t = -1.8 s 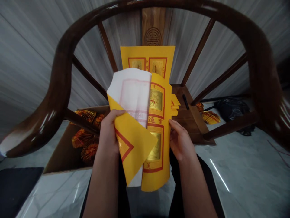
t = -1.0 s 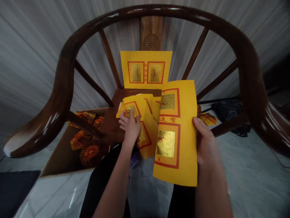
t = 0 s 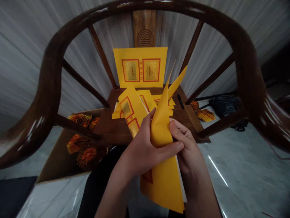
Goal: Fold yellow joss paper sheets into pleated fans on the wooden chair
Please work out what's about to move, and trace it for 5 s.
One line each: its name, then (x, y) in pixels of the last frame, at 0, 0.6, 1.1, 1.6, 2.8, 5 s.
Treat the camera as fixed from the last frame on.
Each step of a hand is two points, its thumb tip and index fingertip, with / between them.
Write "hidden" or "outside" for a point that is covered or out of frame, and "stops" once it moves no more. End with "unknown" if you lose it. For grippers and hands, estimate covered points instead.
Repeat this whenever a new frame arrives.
yellow joss paper sheet with gold foil: (164, 151) (161, 145) (151, 128) (173, 126) (160, 132) (163, 131)
yellow joss paper sheet with gold foil: hidden hidden (125, 125) (133, 124) (129, 108) hidden
left hand: (182, 143)/(160, 111) (163, 127)/(152, 109) (122, 111)/(127, 110) (129, 113)/(122, 111) (164, 122)/(144, 105) unknown
right hand: (170, 121)/(160, 117) (173, 118)/(170, 119) (161, 121)/(159, 124) (187, 117)/(187, 117) (172, 121)/(168, 117) (176, 118)/(178, 116)

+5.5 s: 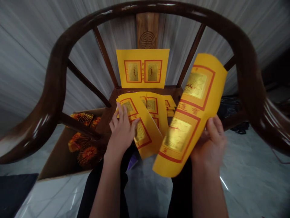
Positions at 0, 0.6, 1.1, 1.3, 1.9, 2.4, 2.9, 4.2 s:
yellow joss paper sheet with gold foil: (189, 115) (164, 121) (160, 134) (163, 135) (160, 136) (158, 121) (150, 119) (178, 124)
yellow joss paper sheet with gold foil: (140, 123) (130, 109) (130, 109) (130, 109) (130, 109) hidden hidden hidden
left hand: (139, 117)/(130, 105) (171, 143)/(157, 107) (175, 141)/(154, 105) (175, 142)/(154, 104) (175, 143)/(154, 104) (133, 115)/(132, 104) (130, 112)/(125, 107) unknown
right hand: (207, 118)/(211, 114) (171, 122)/(174, 114) (167, 122)/(164, 117) (167, 123)/(164, 118) (163, 125)/(162, 121) (174, 120)/(175, 114) (166, 121)/(162, 121) (196, 118)/(189, 118)

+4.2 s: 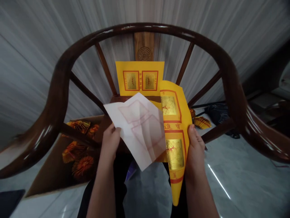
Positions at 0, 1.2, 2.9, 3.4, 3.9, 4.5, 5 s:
yellow joss paper sheet with gold foil: (174, 133) (140, 80) hidden (138, 76) stops
bundle of folded yellow joss paper: hidden hidden (155, 97) (158, 106) (165, 105) (178, 132) (169, 133)
right hand: (191, 126)/(185, 126) (155, 69)/(156, 70) (155, 120)/(159, 111) (155, 122)/(165, 108) (156, 123)/(163, 111) (171, 118)/(163, 119) (165, 121)/(163, 122)

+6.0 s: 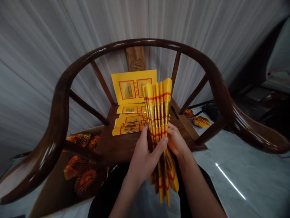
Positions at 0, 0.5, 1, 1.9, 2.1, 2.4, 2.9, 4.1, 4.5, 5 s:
bundle of folded yellow joss paper: (160, 134) (154, 115) (152, 124) (151, 124) (145, 129) (141, 130) (139, 132) (147, 139) (143, 140) (146, 133)
left hand: (166, 138)/(159, 126) (159, 134)/(149, 120) (156, 140)/(143, 117) (127, 140)/(128, 135) (130, 141)/(130, 136) (121, 141)/(130, 133) (119, 145)/(129, 136) (123, 143)/(128, 139) (112, 145)/(113, 141) (121, 138)/(114, 134)
right hand: (161, 125)/(159, 123) (159, 125)/(161, 113) (149, 135)/(155, 116) (172, 123)/(180, 114) (165, 126)/(172, 120) (167, 126)/(185, 112) (171, 133)/(165, 116) (171, 139)/(164, 134) (174, 137)/(172, 135) (171, 128)/(173, 123)

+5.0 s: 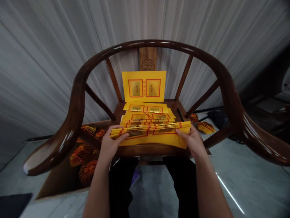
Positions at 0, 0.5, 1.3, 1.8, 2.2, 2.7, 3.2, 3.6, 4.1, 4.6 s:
bundle of folded yellow joss paper: (152, 131) (151, 144) (153, 150) (153, 152) (153, 154) (154, 157) (157, 132) (152, 143) (151, 143) (150, 143)
left hand: (128, 133)/(121, 129) (134, 140)/(137, 133) (152, 172)/(153, 141) (149, 170)/(151, 140) (147, 147)/(144, 142) (145, 153)/(144, 147) (136, 141)/(143, 137) (136, 155)/(144, 146) (147, 164)/(154, 145) (140, 158)/(150, 145)
right hand: (176, 130)/(178, 125) (167, 137)/(165, 127) (155, 136)/(154, 137) (154, 142)/(153, 138) (156, 144)/(157, 141) (161, 151)/(159, 146) (172, 136)/(165, 135) (161, 153)/(157, 146) (159, 159)/(153, 144) (166, 159)/(162, 144)

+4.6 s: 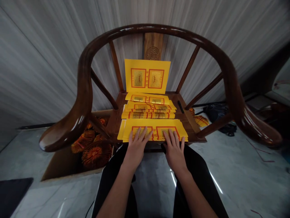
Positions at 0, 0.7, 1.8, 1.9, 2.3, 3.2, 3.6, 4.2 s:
bundle of folded yellow joss paper: (153, 130) (152, 129) (154, 129) (153, 129) (153, 129) (162, 126) (158, 120) (160, 121)
left hand: (143, 144)/(153, 132) (147, 137)/(148, 127) (147, 150)/(152, 134) (143, 151)/(147, 135) (134, 150)/(134, 133) (131, 124)/(125, 122) (134, 113)/(130, 111) (135, 115)/(129, 115)
right hand: (167, 145)/(164, 132) (165, 149)/(162, 132) (160, 150)/(166, 133) (162, 149)/(170, 133) (172, 147)/(178, 133) (199, 121)/(200, 121) (189, 110)/(191, 108) (202, 110)/(195, 112)

